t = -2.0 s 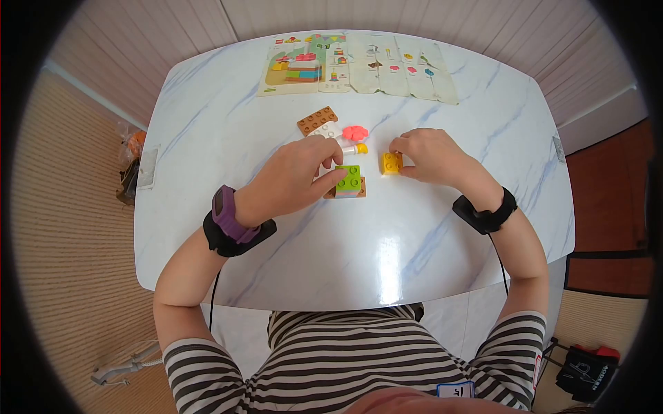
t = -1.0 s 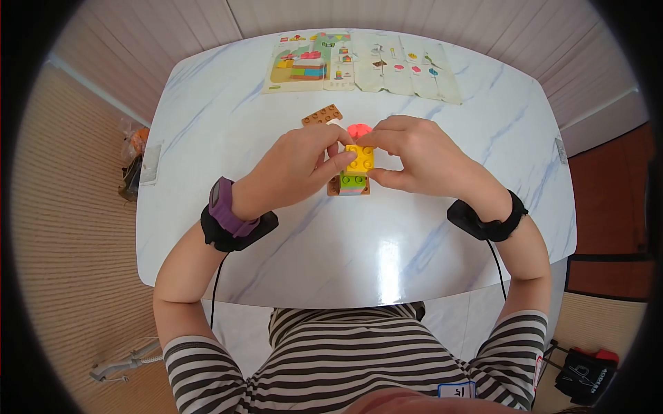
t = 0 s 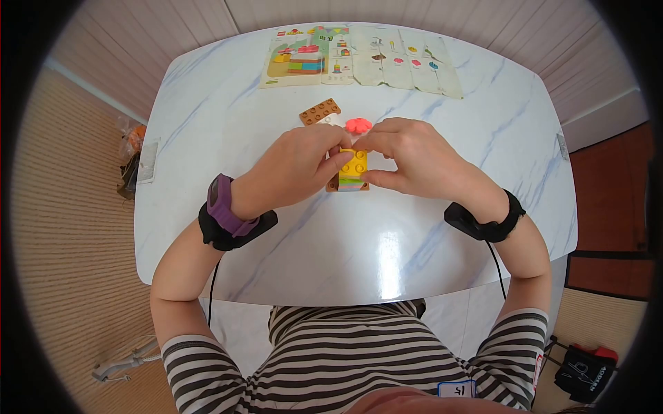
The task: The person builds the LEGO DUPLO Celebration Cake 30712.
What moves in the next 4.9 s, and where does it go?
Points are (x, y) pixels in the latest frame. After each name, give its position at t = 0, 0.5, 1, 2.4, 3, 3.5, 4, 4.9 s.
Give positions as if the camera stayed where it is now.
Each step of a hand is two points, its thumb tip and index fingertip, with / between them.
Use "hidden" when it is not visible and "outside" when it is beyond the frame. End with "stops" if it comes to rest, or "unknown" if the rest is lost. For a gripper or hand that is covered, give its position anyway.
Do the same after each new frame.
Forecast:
left hand: (346, 156)/(344, 148) (346, 161)/(344, 154) (344, 162)/(344, 151) (344, 161)/(337, 154) (345, 159)/(335, 157) (322, 152)/(311, 152) (310, 146)/(294, 148) (316, 142)/(304, 143)
right hand: (371, 174)/(359, 150) (370, 177)/(361, 155) (372, 176)/(365, 153) (369, 172)/(366, 158) (367, 170)/(365, 155) (388, 143)/(385, 131) (392, 135)/(399, 131) (387, 138)/(386, 136)

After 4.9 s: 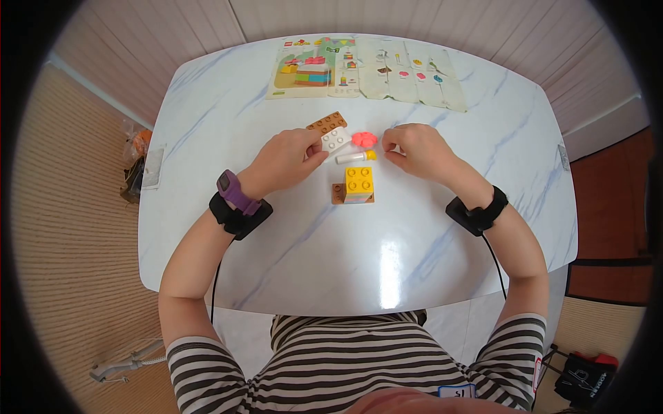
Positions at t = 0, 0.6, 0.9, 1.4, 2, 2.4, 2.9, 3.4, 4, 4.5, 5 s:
white toy candle with yellow flame: (356, 156) (354, 158) (361, 162) (403, 156) (388, 142) (372, 154) (367, 163) (368, 168) stops
left hand: (323, 155)/(311, 156) (324, 160)/(310, 161) (323, 161)/(310, 162) (327, 152)/(320, 151) (374, 161)/(363, 144) (363, 171)/(355, 156) (362, 179)/(356, 165) (361, 183)/(356, 166) stops
right hand: (392, 152)/(392, 150) (372, 159)/(373, 157) (381, 161)/(381, 160) (412, 158)/(414, 151) (382, 154)/(378, 137) (377, 159)/(368, 145) (373, 170)/(364, 154) (371, 176)/(366, 161) (369, 179)/(364, 164) (367, 174)/(363, 160) (366, 173)/(362, 160)

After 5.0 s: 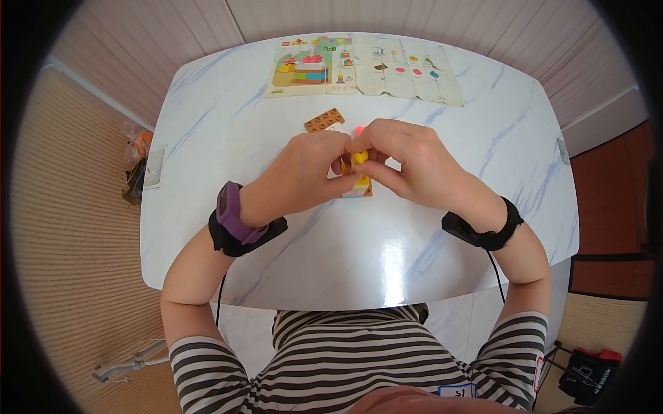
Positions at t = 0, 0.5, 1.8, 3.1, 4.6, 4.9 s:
yellow square brick: (360, 179) (356, 176) (276, 148) stops
multicolored brick stack on brown base: (356, 191) (354, 190) (285, 166) stops
white toy candle with yellow flame: (358, 160) (358, 162) (266, 132) stops
white curved brick: (336, 127) (336, 127) (336, 127) (338, 163) (383, 183) (384, 180)
brown 2x4 plate: (324, 120) (324, 120) (324, 120) (324, 120) (326, 151) (337, 190)
left hand: (357, 177)/(354, 159) (348, 199)/(347, 167) (270, 187)/(251, 178) (335, 185)/(328, 169) (329, 207)/(329, 172) (336, 215)/(331, 187)
right hand: (362, 164)/(357, 151) (371, 188)/(363, 149) (380, 169)/(374, 151) (356, 171)/(346, 155) (346, 155)/(343, 143) (360, 193)/(360, 178)

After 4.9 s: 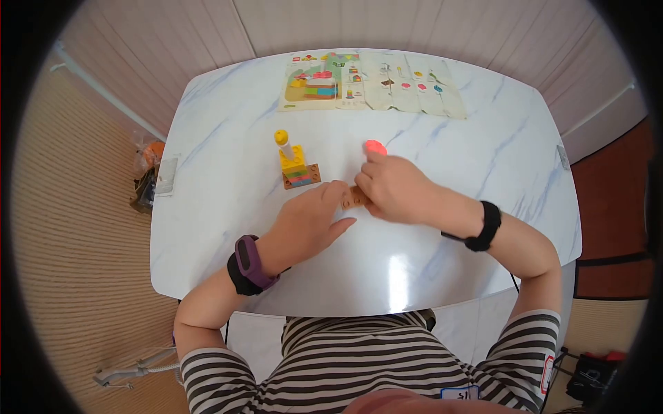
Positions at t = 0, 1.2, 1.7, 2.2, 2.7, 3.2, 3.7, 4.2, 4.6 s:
white curved brick: (394, 190) (402, 175) (377, 194) (377, 198) (377, 199) (378, 199) (378, 197) stops
brown 2x4 plate: (352, 198) (374, 201) (379, 208) stops
left hand: (349, 223)/(345, 196) (362, 212)/(363, 180) (363, 211)/(361, 188) (358, 214)/(358, 192) (354, 215)/(354, 194) (353, 215)/(353, 196) (351, 216)/(351, 198) (355, 214)/(357, 185) (360, 212)/(362, 186)
right hand: (371, 202)/(371, 188) (415, 190)/(406, 168) (391, 205)/(385, 186) (390, 208)/(387, 193) (388, 212)/(383, 193) (388, 214)/(382, 194) (387, 213)/(385, 197) (387, 153)/(378, 137) (380, 159)/(375, 149)

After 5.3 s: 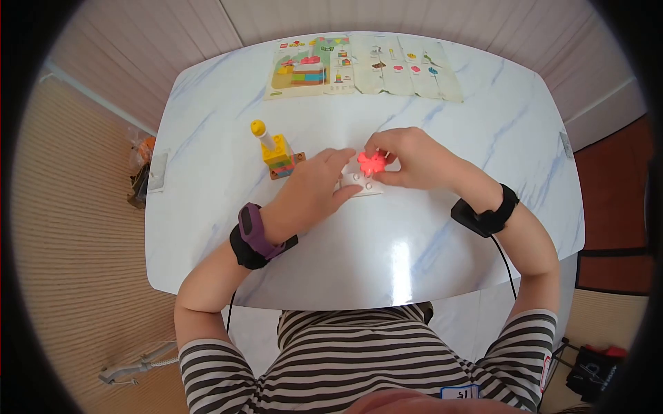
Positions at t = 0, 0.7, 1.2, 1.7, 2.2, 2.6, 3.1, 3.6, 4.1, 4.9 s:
yellow square brick: (275, 149) (275, 149) (275, 149) (275, 149) (275, 149) (281, 151) (309, 154) stops
multicolored brick stack on brown base: (284, 167) (284, 167) (284, 167) (284, 167) (284, 167) (290, 167) (315, 172) stops
white toy candle with yellow flame: (263, 135) (263, 135) (263, 135) (263, 135) (263, 135) (270, 134) (304, 137) stops
white curved brick: (362, 183) (362, 183) (362, 183) (362, 183) (357, 188) (356, 150) (352, 146) (354, 148) (360, 150) (360, 150)
brown 2x4 plate: hidden hidden hidden hidden (358, 194) (358, 156) (356, 155) (357, 156) (362, 157) (362, 157)
pink flower piece: (371, 164) (363, 180) (364, 183) (362, 184) (364, 181) (366, 141) stops
left hand: (355, 191)/(353, 159) (356, 192)/(350, 177) (356, 192)/(350, 179) (356, 193)/(352, 178) (277, 211)/(268, 195) (294, 180)/(281, 158) (312, 185)/(301, 160) (316, 187)/(298, 158) (289, 211)/(274, 192) (300, 268)/(282, 237)
right hand: (378, 175)/(376, 159) (367, 191)/(366, 176) (368, 194)/(366, 177) (370, 194)/(365, 178) (376, 185)/(365, 171) (375, 153)/(369, 132) (375, 150)/(367, 130) (377, 154)/(368, 132) (435, 214)/(426, 192) (426, 328)/(423, 322)

